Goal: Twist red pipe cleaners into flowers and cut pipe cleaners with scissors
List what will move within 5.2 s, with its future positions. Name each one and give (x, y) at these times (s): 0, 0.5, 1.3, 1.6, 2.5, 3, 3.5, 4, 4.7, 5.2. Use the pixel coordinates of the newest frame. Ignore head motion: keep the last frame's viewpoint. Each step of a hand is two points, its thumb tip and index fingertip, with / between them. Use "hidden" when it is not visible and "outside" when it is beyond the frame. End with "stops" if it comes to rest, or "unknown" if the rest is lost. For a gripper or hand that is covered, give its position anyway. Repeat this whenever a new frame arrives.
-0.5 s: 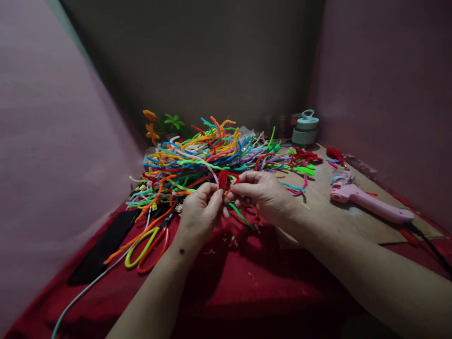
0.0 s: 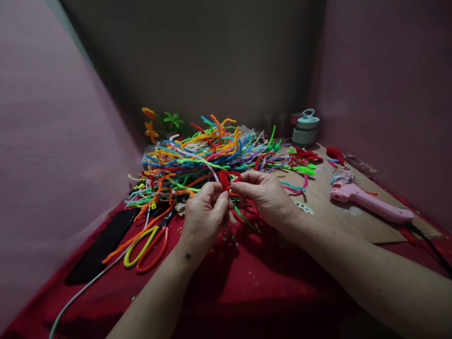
red pipe cleaner petal: (225, 180) (225, 181) (230, 181) (237, 186) (237, 186) (234, 183) (231, 189) (229, 193) (237, 185) (241, 180)
left hand: (233, 193)/(230, 193) (234, 194)/(232, 193) (236, 194)/(233, 194) (241, 198)/(235, 201) (236, 198)/(231, 205) (237, 196)/(237, 201) (228, 191)/(224, 194) (228, 198)/(221, 198) (237, 203)/(234, 200) (241, 208)/(238, 213)
right hand: (233, 184)/(237, 188) (230, 189)/(232, 192) (232, 184)/(234, 192) (236, 179)/(242, 187) (236, 179)/(240, 186) (232, 186)/(235, 192) (227, 199)/(233, 205) (224, 206)/(235, 213) (230, 189)/(240, 193) (234, 183)/(236, 189)

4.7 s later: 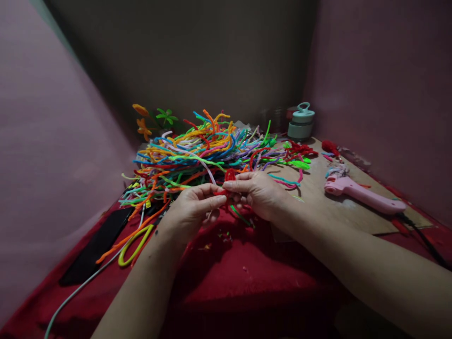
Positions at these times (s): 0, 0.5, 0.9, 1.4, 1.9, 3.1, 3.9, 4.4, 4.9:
red pipe cleaner petal: (230, 181) (234, 176) (218, 193) (217, 203) (221, 193) (226, 200) stops
left hand: (229, 199)/(227, 197) (235, 204)/(231, 210) (212, 185)/(215, 182) (219, 203)/(220, 201) (222, 188)/(220, 190) (221, 192)/(220, 202) (218, 187)/(218, 193) (222, 194)/(219, 200) (220, 197)/(217, 205)
right hand: (223, 185)/(232, 189) (226, 180)/(229, 186) (217, 203)/(224, 209) (214, 216)/(224, 221) (214, 201)/(225, 209) (215, 208)/(225, 215) (217, 210)/(219, 210) (220, 211)/(220, 214) (217, 210)/(223, 216)

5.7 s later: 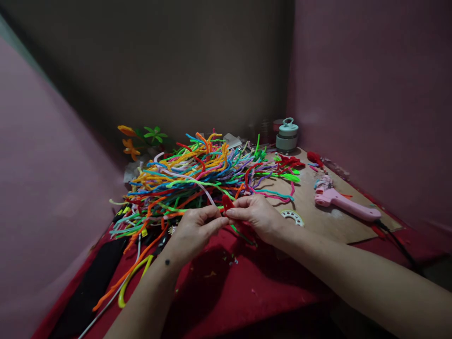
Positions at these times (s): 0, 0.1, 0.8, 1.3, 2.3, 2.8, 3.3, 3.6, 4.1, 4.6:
red pipe cleaner petal: (227, 204) (228, 204) (226, 218) (224, 219) (227, 216) (231, 200) (234, 197) (236, 197) (239, 198) (232, 202)
left hand: (230, 219)/(222, 232) (231, 220)/(223, 233) (227, 211)/(226, 212) (223, 212)/(223, 215) (225, 208)/(224, 213) (227, 211)/(224, 225) (219, 205)/(223, 208) (238, 220)/(236, 221) (244, 234)/(236, 237) (228, 209)/(228, 208)
right hand: (226, 214)/(233, 219) (226, 213)/(233, 218) (224, 228)/(231, 233) (222, 226)/(229, 234) (225, 224)/(230, 233) (228, 207)/(238, 214) (229, 203)/(232, 206) (229, 202)/(231, 203) (232, 200)/(235, 202) (226, 210)/(231, 212)

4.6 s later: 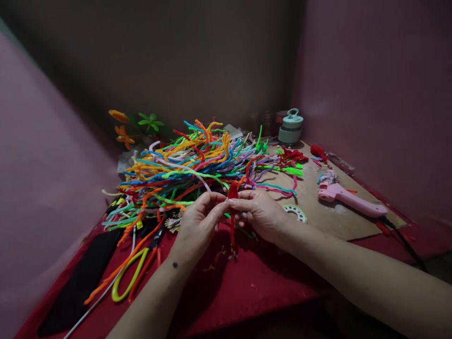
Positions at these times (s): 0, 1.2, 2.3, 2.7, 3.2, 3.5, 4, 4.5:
red pipe cleaner petal: (233, 195) (228, 209) (227, 211) (228, 212) (228, 213) (228, 215) (228, 217) (225, 220)
left hand: (229, 202)/(228, 201) (227, 210)/(231, 214) (226, 212)/(230, 208) (224, 212)/(229, 208) (227, 212)/(226, 213) (228, 209)/(228, 207) (228, 209)/(227, 214) (225, 210)/(226, 215)
right hand: (227, 203)/(231, 206) (228, 223)/(235, 230) (227, 225)/(234, 232) (227, 225)/(234, 232) (227, 227)/(235, 233) (223, 226)/(233, 233) (224, 229)/(234, 233) (220, 225)/(230, 232)

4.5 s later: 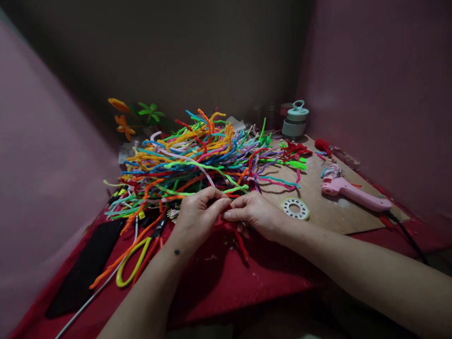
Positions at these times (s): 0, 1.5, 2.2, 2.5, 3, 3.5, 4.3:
red pipe cleaner petal: (227, 211) (234, 196) (238, 191) (242, 189) (238, 191) (242, 187) (236, 192)
left hand: (228, 201)/(228, 206) (232, 199)/(226, 208) (230, 203)/(228, 209) (234, 211)/(238, 212) (233, 205)/(235, 206) (234, 203)/(231, 209) (229, 208)/(234, 220)
right hand: (223, 216)/(233, 223) (234, 185)/(232, 200) (231, 199)/(234, 205) (233, 195)/(237, 201) (233, 195)/(233, 201) (234, 192)/(236, 199) (230, 200)/(231, 205)

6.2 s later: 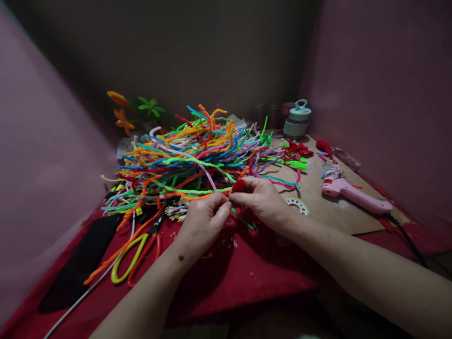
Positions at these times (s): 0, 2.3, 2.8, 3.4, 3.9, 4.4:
red pipe cleaner petal: (238, 187) (298, 144) (302, 135) (302, 146) stops
left hand: (232, 203)/(231, 214) (289, 149)/(286, 149) (289, 143)/(286, 144) (295, 150)/(287, 158) (266, 189)/(267, 195) (218, 174)/(219, 178)

